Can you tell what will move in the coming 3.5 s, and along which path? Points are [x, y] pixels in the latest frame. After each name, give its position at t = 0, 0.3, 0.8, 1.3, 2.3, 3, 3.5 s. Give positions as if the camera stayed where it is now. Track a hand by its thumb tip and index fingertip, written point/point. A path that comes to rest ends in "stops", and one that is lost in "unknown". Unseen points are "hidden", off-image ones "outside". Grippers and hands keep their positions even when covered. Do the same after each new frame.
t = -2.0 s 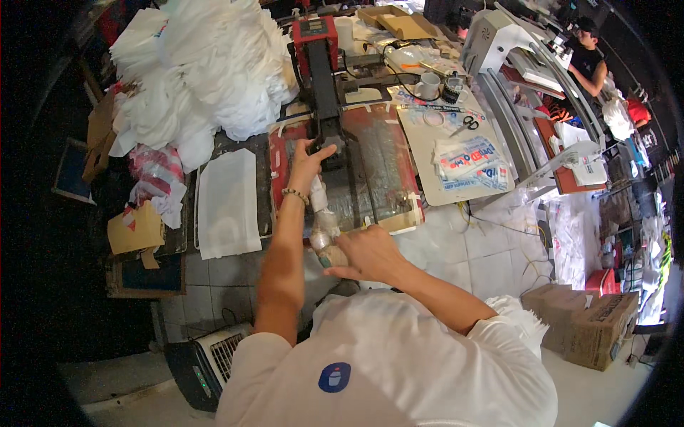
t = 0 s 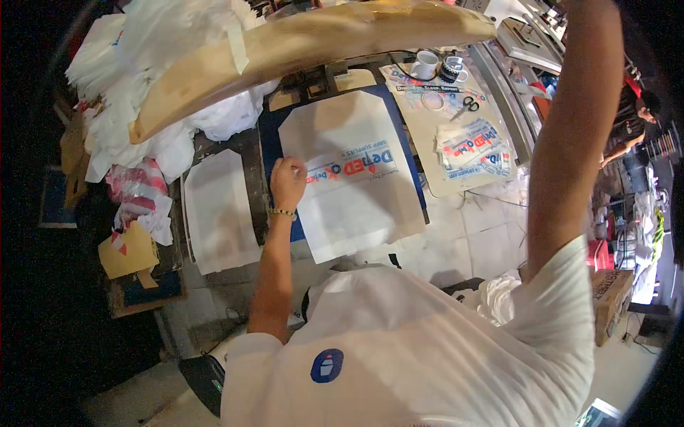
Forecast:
white fabric tote bag: [351, 171] [351, 171] [346, 175] [442, 190] [511, 351] [528, 349] hidden
white fabric tote bag: [219, 211] [219, 211] [219, 211] [223, 214] [245, 221] [331, 144] [345, 174]
clear logo transfer film: [348, 165] [372, 192] hidden hidden hidden hidden hidden
left hand: [307, 169]/[303, 166] [358, 206]/[359, 206] [344, 283]/[343, 276] [208, 230]/[194, 236] [156, 239]/[130, 214] [273, 184]/[270, 179] [297, 192]/[281, 191]

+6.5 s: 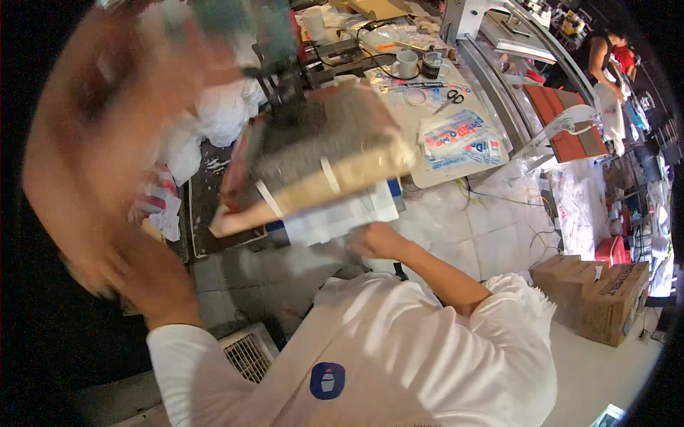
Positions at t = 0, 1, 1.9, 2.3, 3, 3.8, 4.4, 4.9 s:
right hand: [353, 244]/[356, 239] [425, 266]/[430, 266] [316, 213]/[337, 216] [318, 212]/[339, 213] [334, 207]/[350, 208] [327, 207]/[350, 211] [330, 207]/[354, 212] [329, 210]/[350, 217]

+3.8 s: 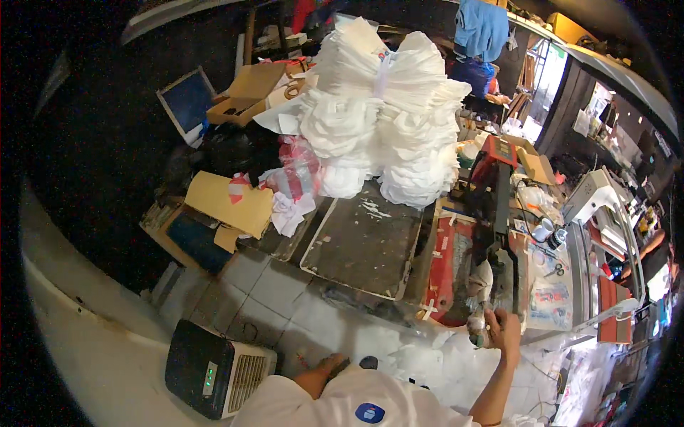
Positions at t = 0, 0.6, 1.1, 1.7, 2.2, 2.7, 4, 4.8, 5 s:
heat press upper platen with lever handle: [476, 272] [477, 272] [478, 272] [479, 271] [473, 271] [475, 274] [535, 189] [554, 194] [554, 194]
clear logo transfer film: hidden hidden hidden hidden hidden hidden [473, 275] [490, 315] [496, 320]
left hand: [355, 364]/[353, 363] [358, 363]/[358, 361] [419, 321]/[413, 317] [506, 247]/[503, 233] [495, 251]/[475, 238] [496, 250]/[476, 238] [446, 259]/[445, 251] [488, 318]/[489, 317] [486, 350]/[487, 349]
right hand: [490, 308]/[495, 318] [488, 309]/[495, 320] [489, 311]/[493, 322] [472, 329]/[482, 331] [467, 344]/[482, 332] [471, 344]/[485, 334] [591, 207]/[581, 194] [505, 331]/[506, 326] [521, 316]/[516, 314]

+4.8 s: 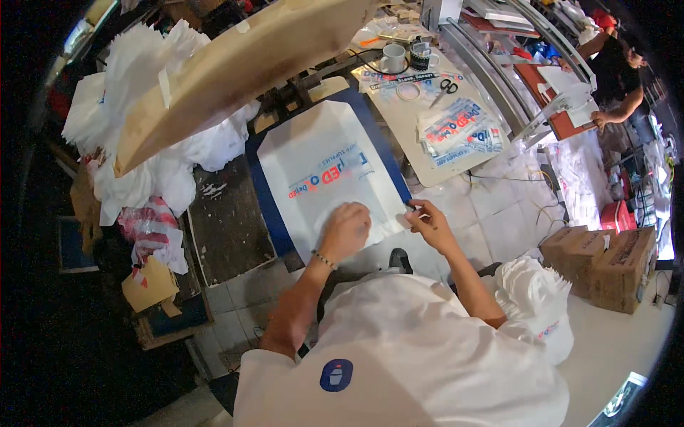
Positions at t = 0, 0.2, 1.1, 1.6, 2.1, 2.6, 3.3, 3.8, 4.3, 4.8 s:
white fabric tote bag: [326, 179] [326, 179] [539, 275] [556, 283] [539, 280] [536, 290] stops
long white fabric tying strip: hidden hidden hidden hidden hidden hidden hidden [562, 253] [587, 262] [550, 280]
left hand: [366, 222]/[365, 221] [389, 259]/[388, 258] [474, 254]/[466, 253] [547, 246]/[546, 238] [533, 244]/[534, 230] [534, 228]/[533, 228] [524, 248]/[525, 248] [586, 238]/[585, 236] [618, 250]/[616, 249] [565, 284]/[565, 289]
right hand: [408, 214]/[411, 202] [415, 187]/[413, 182] [526, 321]/[552, 311] [535, 315]/[541, 329] [511, 305]/[516, 321] [444, 312]/[441, 319] [427, 294]/[426, 303] [450, 329]/[437, 333] [469, 369]/[465, 363] [551, 306]/[554, 296]

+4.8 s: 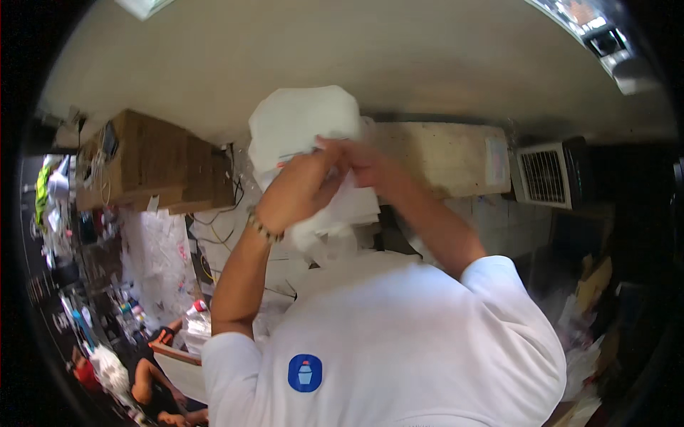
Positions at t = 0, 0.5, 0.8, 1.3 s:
long white fabric tying strip: [342, 187] [327, 162] [316, 154] [310, 157]
left hand: [327, 177]/[329, 168] [315, 155]/[314, 157] [305, 143]/[312, 138] [296, 158]/[293, 150]
right hand: [326, 137]/[318, 150] [285, 187]/[290, 191] [318, 153]/[320, 144] [322, 158]/[325, 151]

